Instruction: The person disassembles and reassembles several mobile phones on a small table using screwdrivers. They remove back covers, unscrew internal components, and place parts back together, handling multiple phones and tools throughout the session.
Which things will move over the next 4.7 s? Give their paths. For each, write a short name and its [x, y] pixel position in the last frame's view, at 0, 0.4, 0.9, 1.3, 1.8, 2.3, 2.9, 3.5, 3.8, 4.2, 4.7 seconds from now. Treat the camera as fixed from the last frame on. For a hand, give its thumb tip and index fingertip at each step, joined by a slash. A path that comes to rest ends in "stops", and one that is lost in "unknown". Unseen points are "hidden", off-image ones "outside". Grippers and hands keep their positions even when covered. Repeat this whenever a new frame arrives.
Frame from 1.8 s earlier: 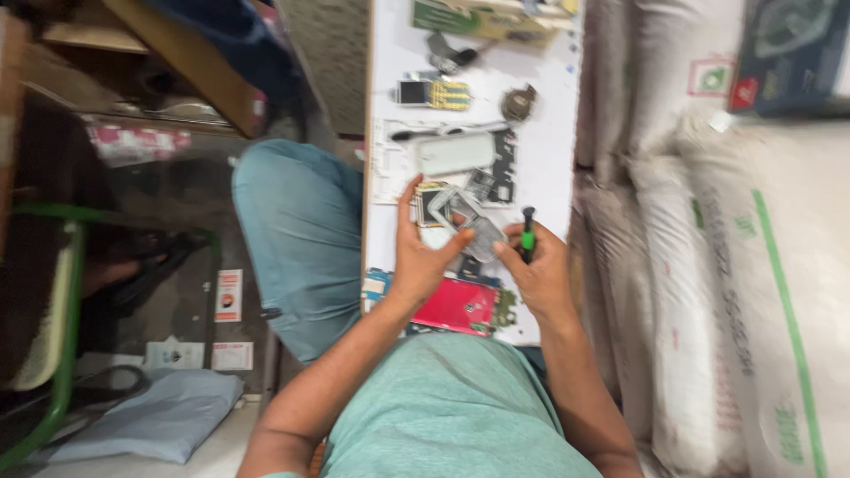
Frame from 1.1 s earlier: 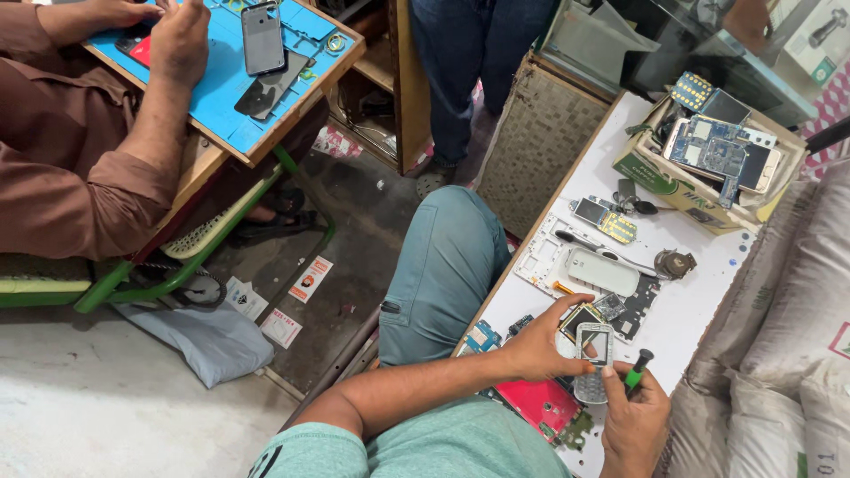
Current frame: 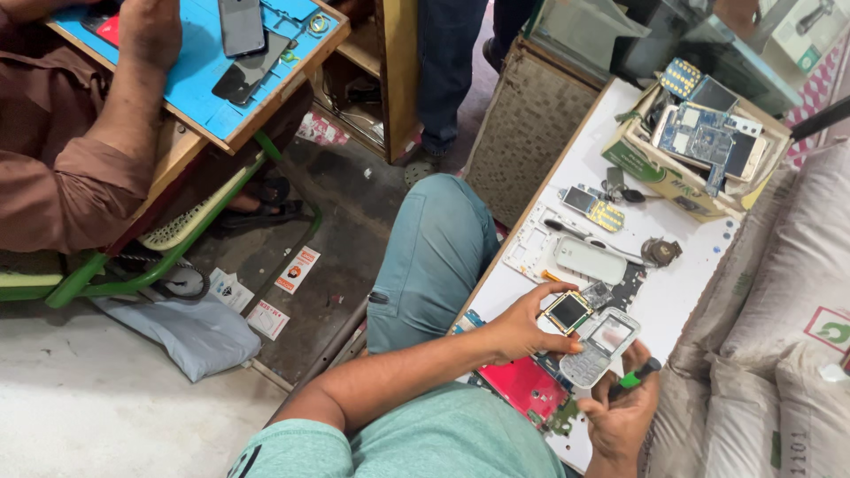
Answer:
green and black screwdriver: [632, 380] [617, 391] [624, 410] [606, 398] [579, 386] [567, 383] [618, 388] [621, 365] [620, 365] [616, 360] [615, 353]
white phone front housing with keypad: [599, 349] [593, 374] [603, 377] [589, 365] [571, 350] [569, 342] [581, 359] [571, 342] [567, 342] [564, 338] [561, 324]
black-backed feature phone body: [562, 317] [557, 336] [561, 341] [558, 342] [557, 345] [562, 339] [580, 361] [571, 342] [567, 341] [565, 337] [561, 324]
left hand: [576, 350]/[579, 292] [569, 377]/[577, 311] [575, 377]/[576, 307] [539, 362]/[562, 300] [537, 374]/[571, 323] [561, 360]/[581, 323] [557, 368]/[599, 327] [561, 341]/[572, 335] [562, 344]/[572, 337] [562, 338]/[567, 331] [559, 318]/[569, 316]
right hand: [586, 404]/[633, 343] [553, 419]/[641, 344] [558, 411]/[650, 350] [541, 391]/[634, 336] [534, 390]/[603, 325] [530, 373]/[600, 328] [595, 364]/[592, 349] [599, 347]/[596, 331] [598, 344]/[590, 332] [602, 339]/[591, 326] [595, 335]/[594, 324]

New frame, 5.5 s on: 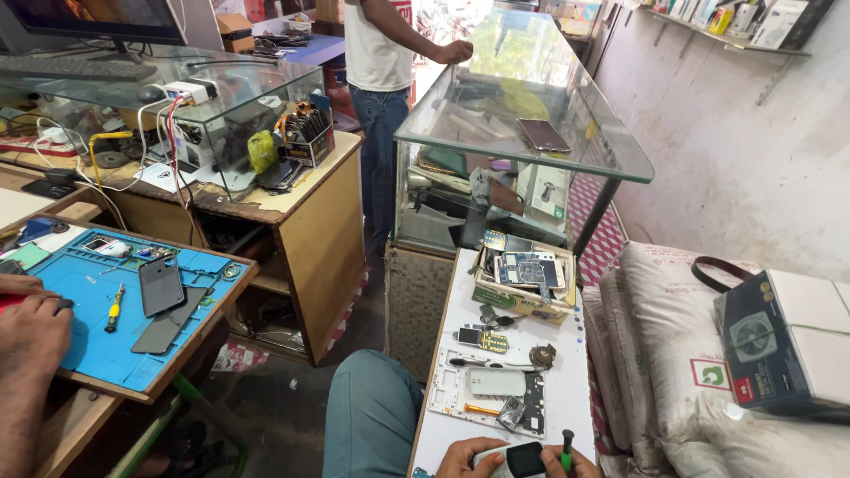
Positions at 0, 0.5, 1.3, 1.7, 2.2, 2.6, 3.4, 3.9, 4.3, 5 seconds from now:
green and black screwdriver: [566, 457] [620, 463] outside outside outside outside hidden hidden hidden outside
white phone front housing with keypad: [510, 462] [503, 455] [505, 445] hidden hidden hidden hidden hidden hidden hidden
black-backed feature phone body: [510, 462] [503, 455] [505, 445] [517, 455] [526, 468] outside [531, 445] [507, 438] [500, 447] [516, 468]
left hand: [508, 448]/[515, 439] [492, 447]/[501, 432] [495, 453]/[503, 429] [500, 442]/[516, 444] [510, 463]/[513, 450] outside/[516, 470] outside/[537, 452] [530, 465]/[525, 449] [519, 468]/[519, 452] [487, 455]/[492, 446]
right hand: [537, 433]/[536, 431] [593, 437]/[577, 413] [569, 443]/[573, 414] [535, 459]/[540, 434] [545, 470]/[548, 448] outside/[539, 471] [520, 429]/[525, 411] [527, 446]/[529, 433] [497, 476]/[494, 462] [548, 468]/[549, 454]

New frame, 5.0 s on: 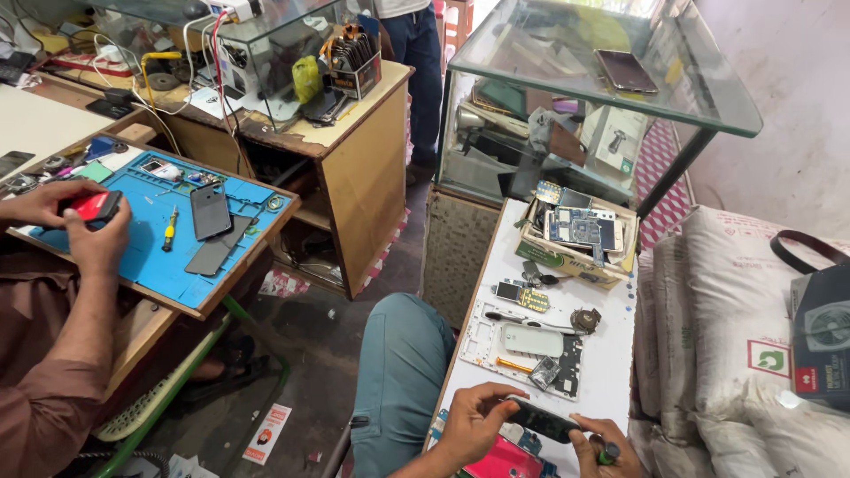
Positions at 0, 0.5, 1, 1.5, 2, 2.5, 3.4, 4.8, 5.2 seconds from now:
green and black screwdriver: [607, 454] [604, 458] [580, 453] [538, 475] [569, 462] [564, 461] [617, 441] [558, 440] [558, 447]
black-backed feature phone body: [542, 421] [538, 428] [524, 431] [452, 366] [475, 373] [496, 379] [498, 393] [509, 404] [509, 404]
blue circuit board with silver shields: hidden hidden hidden [499, 433] [512, 439] [512, 447] [560, 423] [516, 462] [515, 471]
left hand: [514, 406]/[521, 398] [526, 442]/[524, 413] [528, 459]/[527, 411] [447, 375]/[447, 359] [468, 397]/[457, 369] [487, 409]/[477, 375] [493, 414]/[490, 375] [529, 426]/[533, 426] [528, 433]/[532, 435]
right hand: [574, 426]/[577, 413] [571, 436]/[573, 430] [551, 434]/[548, 416] outside/[529, 447] [551, 456]/[556, 443] [552, 460]/[550, 440] [596, 440]/[596, 428] [537, 433]/[547, 426] [535, 443]/[539, 437]

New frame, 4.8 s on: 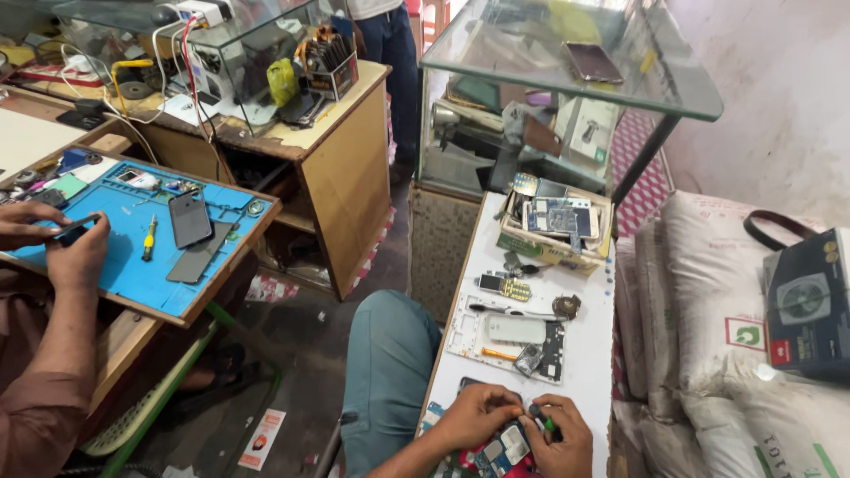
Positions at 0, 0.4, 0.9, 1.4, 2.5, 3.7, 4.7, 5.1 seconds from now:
green and black screwdriver: [546, 424] [545, 430] [532, 430] [528, 434] [559, 427] [544, 459] [527, 427] [534, 426]
blue circuit board with silver shields: [506, 447] [505, 456] [500, 459] [497, 469] [521, 458] outside [503, 456] [501, 449]
left hand: [517, 412]/[520, 412] [516, 419]/[520, 420] [511, 425]/[510, 422] [512, 419]/[511, 418] [500, 427]/[506, 427] [509, 453]/[515, 443] [514, 421]/[516, 417] [518, 420]/[517, 418]
right hand: [525, 418]/[535, 411] [523, 427]/[527, 421] [516, 434]/[518, 427] [515, 438]/[517, 426] [525, 430]/[536, 404] [532, 459]/[529, 439] [514, 431]/[524, 420] [518, 431]/[525, 421]

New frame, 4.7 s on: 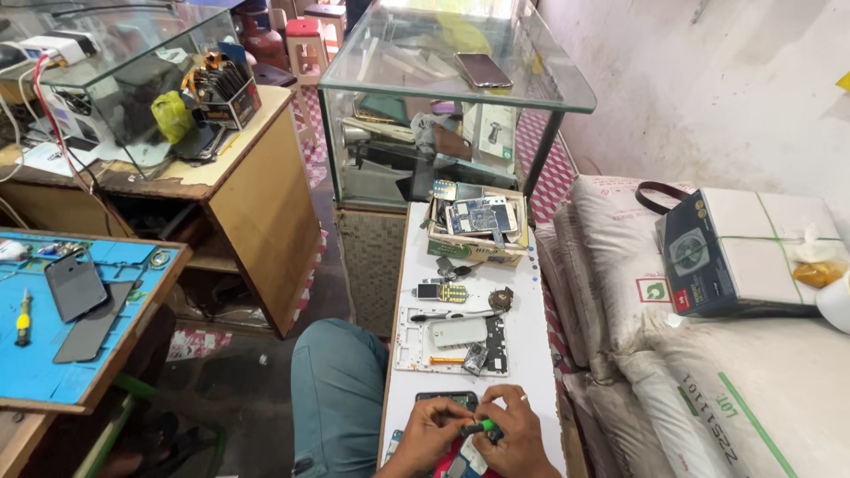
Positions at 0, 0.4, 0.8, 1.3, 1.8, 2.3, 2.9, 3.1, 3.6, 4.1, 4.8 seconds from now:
green and black screwdriver: [485, 425] [491, 422] [508, 425] [536, 429] [535, 421] [553, 406] [552, 401] [556, 358] [534, 281] [543, 284] [541, 327]
blue circuit board with silver shields: [467, 459] [465, 453] [466, 456] [468, 454] [469, 450] [474, 436] [477, 435] [490, 431] [477, 438] [464, 468] [451, 459]
left hand: [473, 422]/[473, 418] [475, 420]/[474, 418] [468, 421]/[469, 417] [469, 418]/[471, 413] [472, 418]/[473, 414] [476, 409]/[476, 405] [474, 413]/[474, 407] [479, 412]/[480, 407] [471, 409]/[472, 405] [460, 433]/[463, 427] [442, 419]/[446, 414]
right hand: [473, 432]/[481, 419] [477, 431]/[482, 420] [490, 415]/[495, 413] [522, 425]/[519, 417] [509, 416]/[515, 414] [521, 398]/[518, 395] [519, 391]/[522, 384] [534, 353]/[539, 345] [506, 270]/[526, 276] [517, 275]/[523, 279] [525, 324]/[530, 318]

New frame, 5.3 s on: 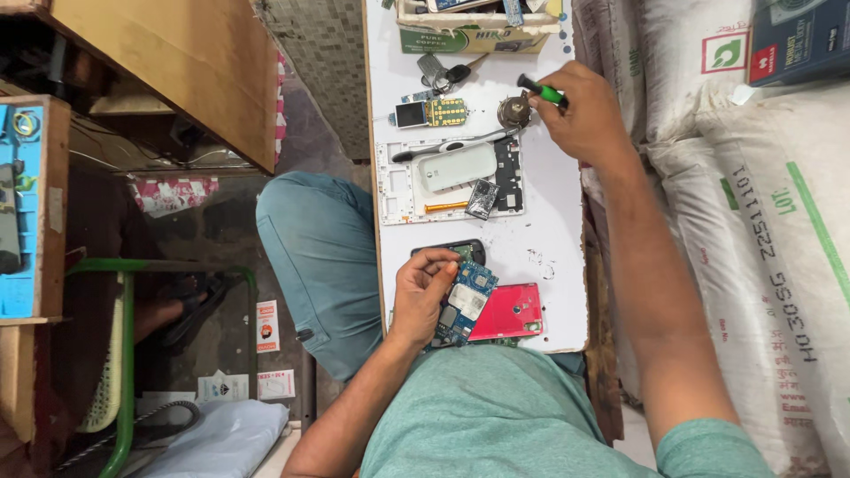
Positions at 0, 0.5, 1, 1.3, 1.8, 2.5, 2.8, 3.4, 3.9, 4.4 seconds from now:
green and black screwdriver: [550, 94] [582, 66] [525, 278] [525, 278] [519, 288] [529, 271] [547, 249] [516, 289] [518, 272] [512, 162]
black-backed feature phone body: [452, 252] [452, 252] [452, 252] [452, 252] [452, 252] [452, 252] [452, 252] [452, 252] [472, 262] [465, 170]
blue circuit board with silver shields: [465, 303] [460, 298] [486, 278] [485, 279] [484, 287] [492, 275] [487, 281] [392, 243] [388, 273] [463, 262]
left hand: [454, 267]/[457, 259] [448, 262]/[450, 253] [463, 248]/[464, 240] [448, 250]/[458, 244] [465, 264]/[463, 252] [479, 283]/[476, 257] [482, 288]/[482, 263] [379, 250]/[375, 227] [401, 292]/[385, 246] [462, 285]/[463, 244]
right hand: [531, 99]/[539, 95] [550, 67]/[556, 71] [493, 284]/[496, 246] [491, 282]/[495, 242] [487, 295]/[494, 247] [498, 280]/[505, 237] [528, 255]/[528, 236] [497, 288]/[497, 275] [493, 284]/[502, 260] [488, 185]/[494, 155]

